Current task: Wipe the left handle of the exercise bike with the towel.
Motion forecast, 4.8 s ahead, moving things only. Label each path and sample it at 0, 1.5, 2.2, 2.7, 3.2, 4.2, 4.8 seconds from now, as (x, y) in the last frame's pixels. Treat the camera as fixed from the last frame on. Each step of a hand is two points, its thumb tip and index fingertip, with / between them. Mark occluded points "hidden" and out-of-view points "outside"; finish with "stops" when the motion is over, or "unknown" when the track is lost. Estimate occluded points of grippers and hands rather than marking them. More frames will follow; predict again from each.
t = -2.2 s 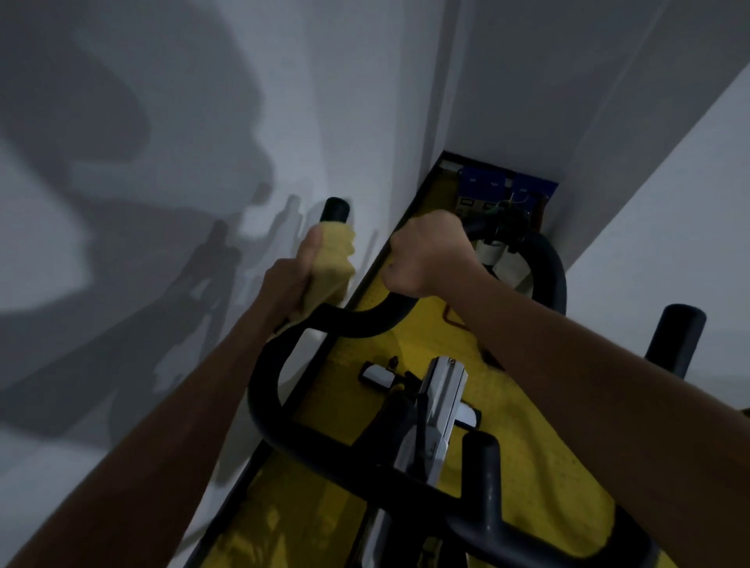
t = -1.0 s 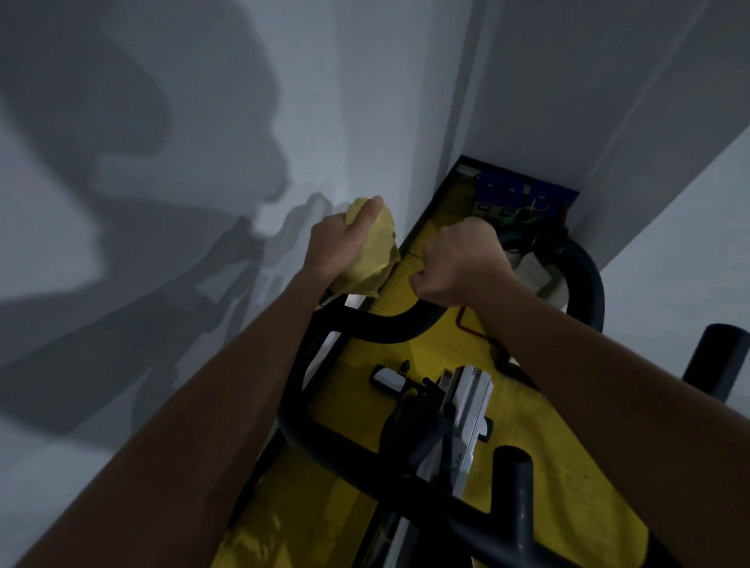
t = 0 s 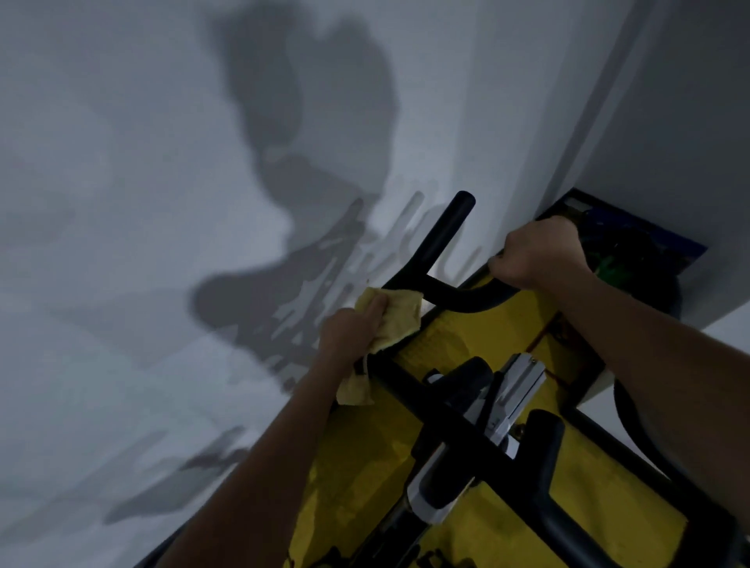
yellow towel: (389, 324) (390, 349) (441, 271) (457, 253) (414, 284) (465, 265) (423, 278)
left hand: (374, 303)/(365, 309) (369, 306)/(367, 326) (446, 198)/(440, 231) (464, 204)/(448, 233) (411, 292)/(393, 281) (452, 187)/(466, 206) (396, 271)/(389, 287)
right hand: (494, 249)/(524, 267) (510, 252)/(535, 269) (503, 248)/(523, 265) (498, 243)/(526, 266) (498, 247)/(521, 267) (470, 201)/(438, 221) (405, 284)/(442, 281)

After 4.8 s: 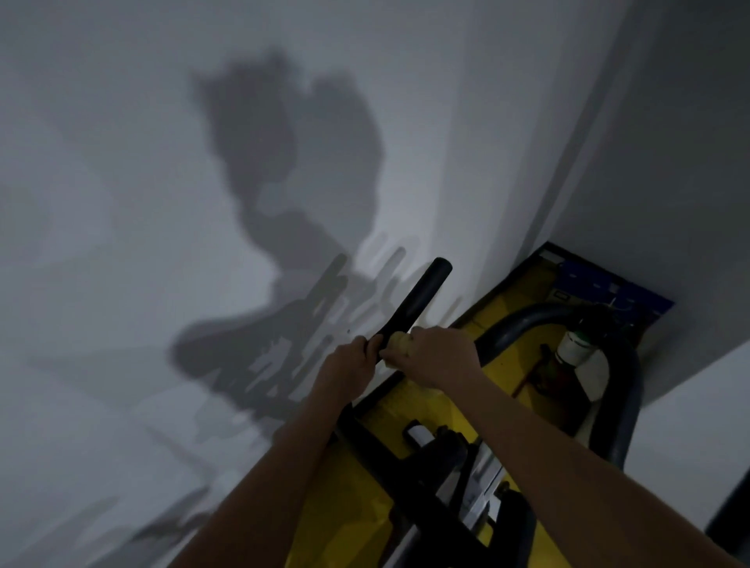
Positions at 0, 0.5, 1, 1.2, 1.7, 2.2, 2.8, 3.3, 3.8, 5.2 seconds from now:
yellow towel: (400, 344) (422, 359) (413, 354) (464, 355) (473, 336) (431, 350) (444, 335) (405, 353) (388, 384) (369, 448)
left hand: (373, 336)/(367, 350) (372, 336)/(368, 365) (364, 336)/(364, 363) (371, 331)/(368, 364) (384, 338)/(369, 355) (380, 341)/(366, 357) (382, 335)/(368, 362) (385, 319)/(385, 322) (397, 327)/(394, 337) (363, 387)/(340, 362)
right hand: (382, 351)/(418, 347) (413, 366)/(441, 357) (403, 367)/(427, 357) (454, 355)/(478, 349) (455, 328)/(480, 341) (425, 348)/(449, 355) (442, 334)/(462, 334) (410, 293)/(406, 320) (372, 339)/(388, 339) (407, 448)/(429, 438)

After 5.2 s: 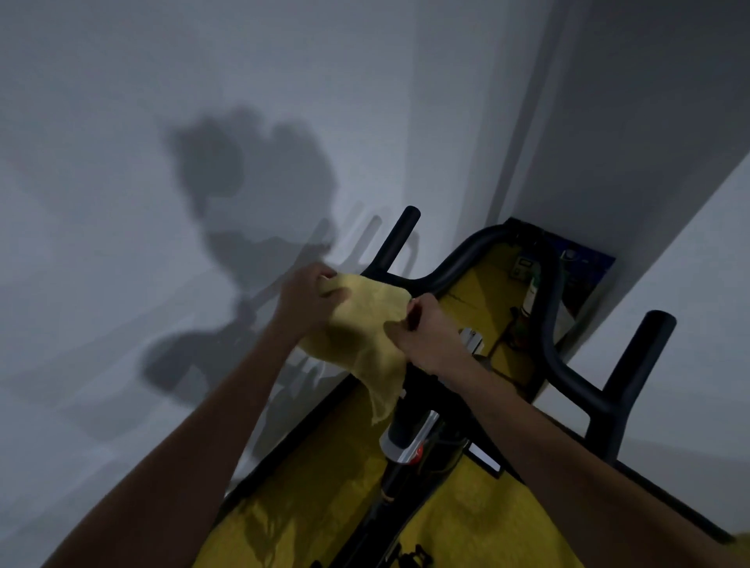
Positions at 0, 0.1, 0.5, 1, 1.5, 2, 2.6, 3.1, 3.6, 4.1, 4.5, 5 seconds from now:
yellow towel: (363, 334) (372, 345) (382, 355) (388, 357) (393, 341) (406, 351) (411, 350) (410, 348) (408, 362) (390, 369) (366, 345) (390, 347)
left hand: (354, 291)/(335, 279) (369, 319)/(349, 296) (378, 338)/(380, 342) (382, 333)/(381, 337) (433, 344)/(396, 345) (425, 308)/(408, 331) (437, 331)/(407, 344) (429, 333)/(405, 347) (449, 339)/(415, 346) (409, 325)/(391, 353) (381, 319)/(369, 350) (432, 375)/(430, 352)
right hand: (392, 323)/(407, 317) (397, 330)/(405, 317) (409, 342)/(427, 341) (457, 364)/(466, 340) (463, 392)/(465, 390) (456, 386)/(477, 387) (456, 384)/(475, 389) (451, 383)/(464, 403) (455, 384)/(471, 403) (455, 383)/(466, 401) (463, 380)/(468, 389) (489, 376)/(479, 401)

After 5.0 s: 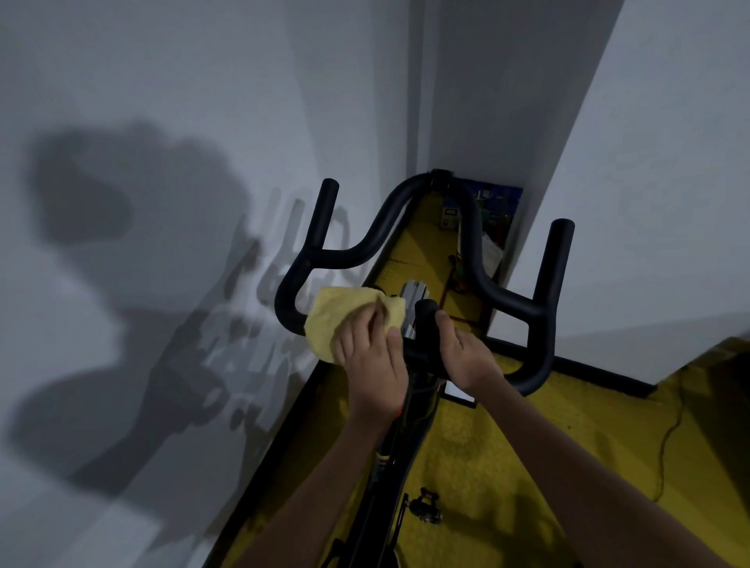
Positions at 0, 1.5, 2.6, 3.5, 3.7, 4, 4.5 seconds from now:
yellow towel: (345, 316) (385, 370) (371, 364) (360, 329) (331, 323) (347, 328) (301, 323)
left hand: (389, 330)/(382, 310) (365, 361)/(373, 363) (339, 350)/(353, 357) (354, 296)/(347, 310) (322, 284)/(314, 304) (351, 287)/(347, 301) (304, 285)/(292, 294)
right hand: (439, 314)/(437, 340) (441, 360)/(441, 332) (443, 344)/(441, 335) (445, 346)/(450, 359) (443, 349)/(447, 353) (443, 351)/(445, 351) (440, 351)/(442, 347)

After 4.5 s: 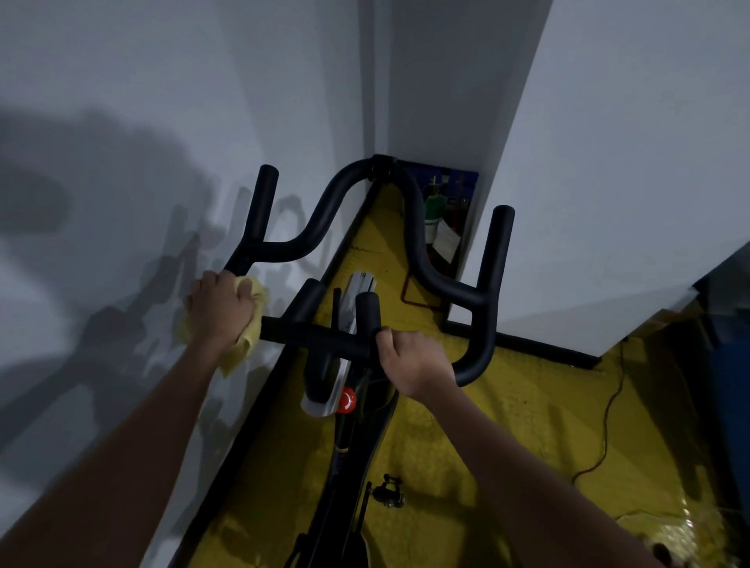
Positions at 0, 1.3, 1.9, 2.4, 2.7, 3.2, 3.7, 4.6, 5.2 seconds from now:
yellow towel: (240, 322) (257, 320) (304, 302) (311, 305) (311, 317) (367, 317) (381, 347) (368, 347) (400, 360)
left hand: (241, 281)/(228, 291) (266, 303)/(280, 320) (326, 318)/(325, 310) (301, 308)/(291, 304) (336, 323)/(328, 316) (362, 284)/(357, 282) (343, 298)/(311, 274) (323, 295)/(307, 301) (324, 292)/(308, 300)
right hand: (382, 344)/(386, 339) (381, 340)/(387, 341) (380, 345)/(387, 340) (383, 345)/(387, 339) (382, 337)/(389, 348) (389, 286)/(373, 299) (408, 321)/(418, 296) (377, 301)/(387, 328) (406, 334)/(424, 374)

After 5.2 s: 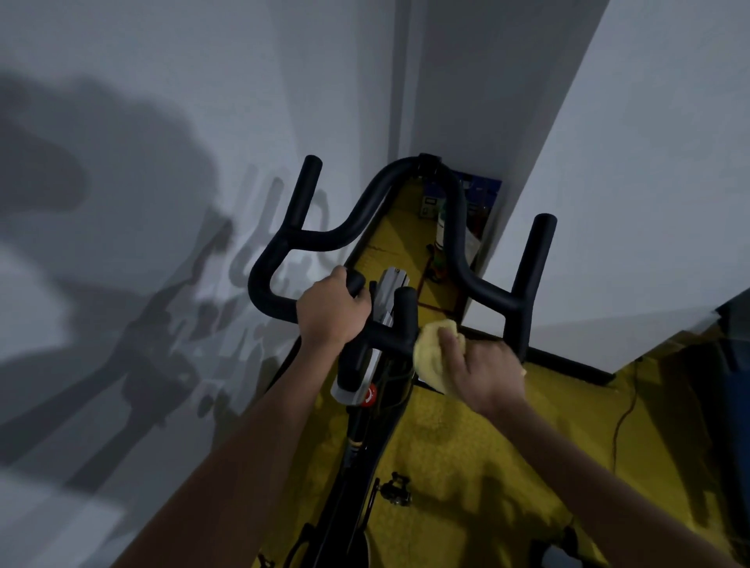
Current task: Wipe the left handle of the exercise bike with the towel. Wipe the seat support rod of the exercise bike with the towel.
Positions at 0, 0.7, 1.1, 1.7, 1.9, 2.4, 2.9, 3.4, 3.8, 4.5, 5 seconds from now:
yellow towel: (437, 355) (461, 361) (415, 328) (411, 333) (401, 303) (413, 340) (376, 249) (235, 365) outside outside outside
left hand: (363, 284)/(346, 291) (363, 284)/(347, 292) (362, 285)/(345, 290) (363, 285)/(346, 293) (365, 284)/(348, 292) (366, 287)/(349, 290) (334, 251)/(318, 252) (138, 440)/(132, 455) outside unknown
right hand: (446, 330)/(460, 371) (463, 334)/(479, 370) (397, 315)/(417, 329) (401, 315)/(422, 338) (414, 260)/(412, 284) (406, 341)/(423, 344) (366, 237)/(390, 245) (203, 361)/(232, 344) outside outside outside

